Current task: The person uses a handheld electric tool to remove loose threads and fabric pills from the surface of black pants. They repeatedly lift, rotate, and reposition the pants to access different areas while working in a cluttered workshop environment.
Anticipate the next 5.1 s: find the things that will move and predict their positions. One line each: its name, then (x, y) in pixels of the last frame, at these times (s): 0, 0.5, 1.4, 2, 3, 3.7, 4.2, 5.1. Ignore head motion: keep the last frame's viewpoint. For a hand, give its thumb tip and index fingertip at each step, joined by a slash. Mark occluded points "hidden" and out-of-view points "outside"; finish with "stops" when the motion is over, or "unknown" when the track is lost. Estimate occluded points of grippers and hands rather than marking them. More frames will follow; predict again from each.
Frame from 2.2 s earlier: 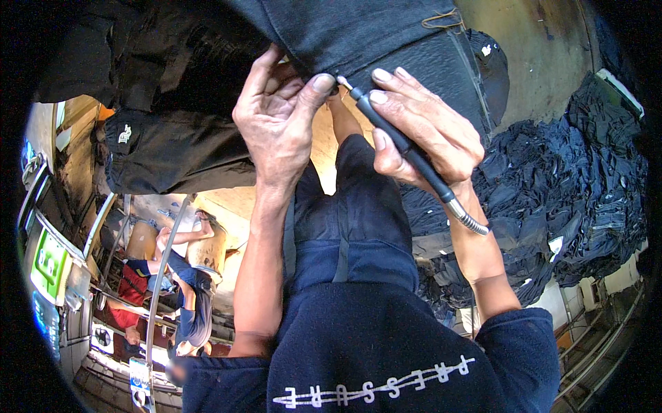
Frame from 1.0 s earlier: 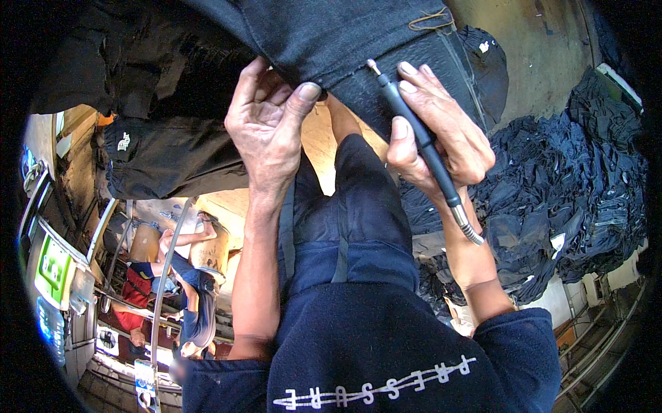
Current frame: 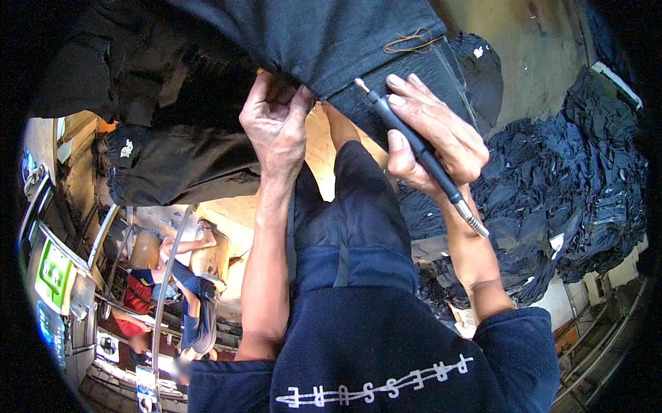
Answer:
handheld rotary tool: (416, 148) (418, 149) (420, 144) (493, 139) (469, 35) (442, 145) (424, 148) (441, 146)
black pants: (316, 39) (314, 35) (308, 36) (306, 17) outside (313, 15) (302, 21) (299, 24)
left hand: (307, 88)/(291, 69) (307, 86)/(292, 72) (306, 82)/(294, 70) (303, 86)/(294, 68) (318, 75)/(296, 58) (305, 84)/(297, 63) (299, 87)/(293, 62) (300, 92)/(291, 74)
right hand: (394, 125)/(394, 99) (396, 120)/(397, 97) (396, 117)/(400, 93) (461, 108)/(474, 66) outside (422, 114)/(433, 89) (402, 120)/(405, 97) (425, 114)/(433, 89)

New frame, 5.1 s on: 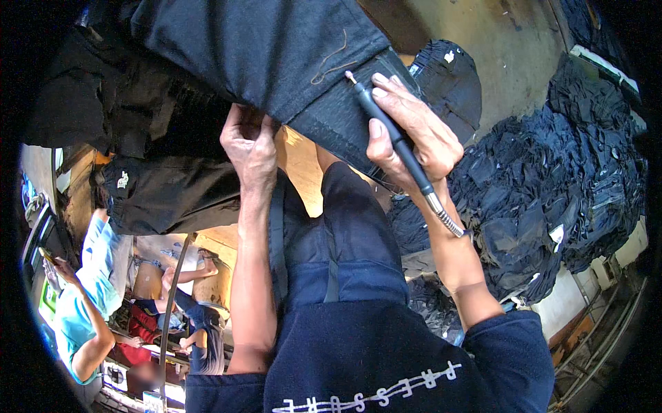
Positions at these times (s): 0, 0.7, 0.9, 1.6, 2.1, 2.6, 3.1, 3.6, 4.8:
handheld rotary tool: (398, 144) (405, 133) (399, 137) (380, 148) (377, 147) (374, 150) (387, 141) (399, 135) (468, 130)
black pants: (264, 50) (266, 49) (265, 52) (271, 55) (271, 56) (270, 56) (268, 55) (268, 55) (279, 22)
left hand: (271, 113)/(262, 97) (273, 104)/(265, 96) (273, 103)/(264, 95) (277, 101)/(266, 93) (273, 106)/(264, 85) (274, 109)/(264, 85) (272, 109)/(260, 85) (275, 102)/(264, 92) (135, 26)/(104, 29)
right hand: (379, 116)/(382, 91) (382, 104)/(390, 77) (378, 108)/(381, 83) (358, 129)/(353, 101) (354, 129)/(351, 102) (351, 132)/(345, 108) (367, 117)/(366, 91) (375, 109)/(382, 80) (445, 123)/(458, 116)

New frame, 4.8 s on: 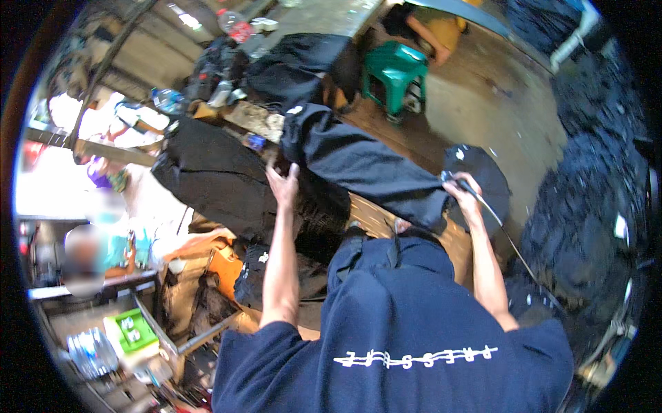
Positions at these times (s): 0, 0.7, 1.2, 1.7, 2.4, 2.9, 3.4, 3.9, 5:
handheld rotary tool: (461, 184) (526, 238) (502, 141) (407, 182) (355, 164) (348, 171) (348, 172) (349, 170) (347, 165)
black pants: (362, 165) (412, 184) (411, 169) (356, 165) (340, 146) stops
left hand: (295, 163)/(275, 159) (320, 169)/(304, 155) (383, 149)/(356, 151) (332, 150)/(310, 135) (332, 170)/(311, 160) (329, 174)/(311, 160) (329, 174)/(309, 160) (330, 172)/(309, 162) (333, 170)/(308, 162)
right hand: (447, 186)/(454, 181) (513, 224)/(518, 220) (482, 138)/(489, 128) (385, 192)/(394, 173) (341, 163)/(338, 155) (337, 171)/(333, 163) (337, 171)/(333, 164) (339, 169)/(334, 162) (338, 164)/(335, 156)

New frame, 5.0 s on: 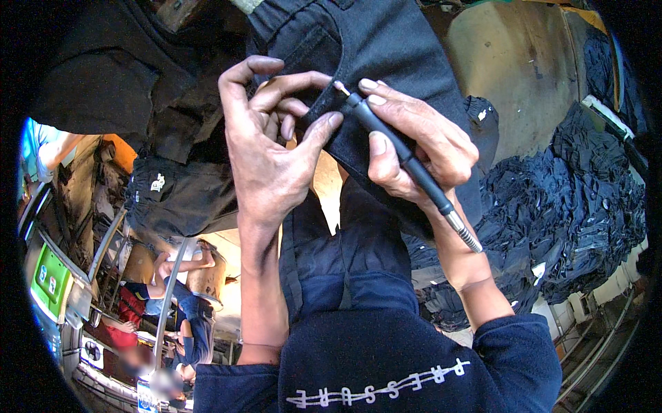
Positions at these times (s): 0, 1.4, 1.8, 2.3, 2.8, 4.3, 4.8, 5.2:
handheld rotary tool: (404, 155) (409, 141) (409, 145) (408, 154) (404, 165) (445, 230) (470, 197) (489, 171)
black pants: (385, 54) (388, 48) (382, 53) (384, 59) (387, 67) (394, 109) (392, 100) (392, 114)
left hand: (343, 115)/(277, 63) (336, 118)/(281, 71) (340, 115)/(275, 66) (338, 114)/(269, 60) (335, 116)/(270, 65) (370, 96)/(371, 35) (418, 163)/(436, 118) (403, 175)/(339, 144)
right hand: (374, 126)/(377, 96) (378, 109)/(389, 75) (378, 113)/(385, 80) (379, 124)/(378, 93) (366, 138)/(366, 104) (408, 210)/(443, 192) (436, 179)/(471, 161) (463, 143)/(488, 130)

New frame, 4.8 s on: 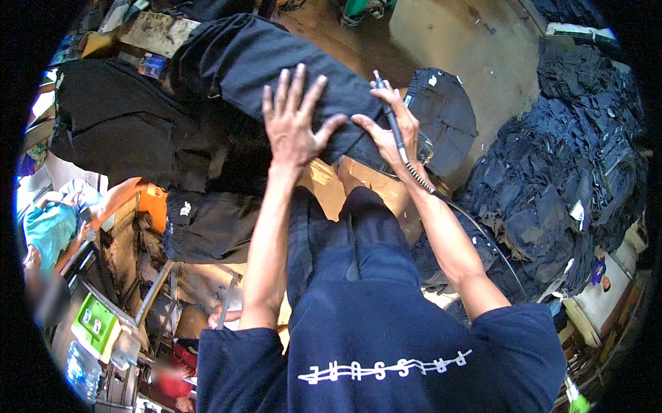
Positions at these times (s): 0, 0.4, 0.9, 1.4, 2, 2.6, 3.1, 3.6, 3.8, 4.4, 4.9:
handheld rotary tool: (392, 119) (399, 94) (388, 165) (381, 176) (381, 173) (382, 168) (385, 164) (379, 171) (383, 167) (390, 161) (382, 169)
black pants: (290, 81) (292, 87) (311, 111) (317, 118) stops
left hand: (336, 114)/(321, 77) (324, 123)/(275, 120) (333, 148)/(315, 141) (333, 148)/(313, 140) (332, 148)/(313, 141) (333, 149)/(314, 141) (332, 149)/(312, 141) stops
right hand: (354, 117)/(371, 91) (362, 85)/(373, 66) (371, 149)/(369, 130) (362, 165)/(357, 153) (361, 161)/(358, 149) (366, 156)/(362, 144) (368, 153)/(368, 138) (362, 164)/(360, 148) (371, 157)/(366, 143) (373, 156)/(370, 141) (368, 161)/(363, 147)

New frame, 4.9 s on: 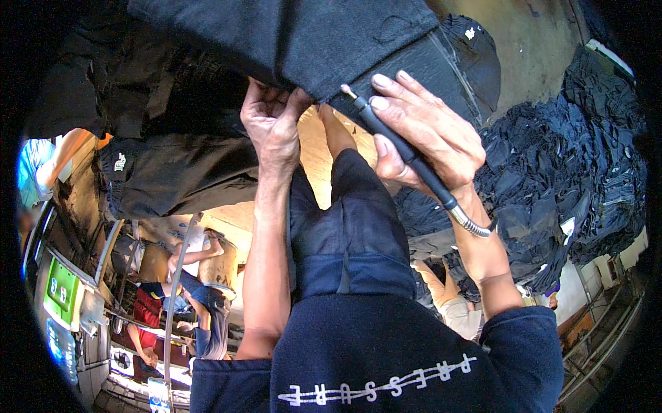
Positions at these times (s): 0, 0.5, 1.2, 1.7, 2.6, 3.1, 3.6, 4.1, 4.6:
handheld rotary tool: (407, 154) (416, 147) (430, 139) (440, 131) (433, 137) (418, 146) (402, 156) (412, 146) (428, 139)
right hand: (381, 130)/(378, 102) (388, 120)/(389, 94) (405, 106)/(412, 80) (417, 97)/(429, 67) (408, 106)/(416, 77) (394, 120)/(392, 94) (378, 135)/(371, 105) (389, 121)/(387, 94) (404, 110)/(413, 81)

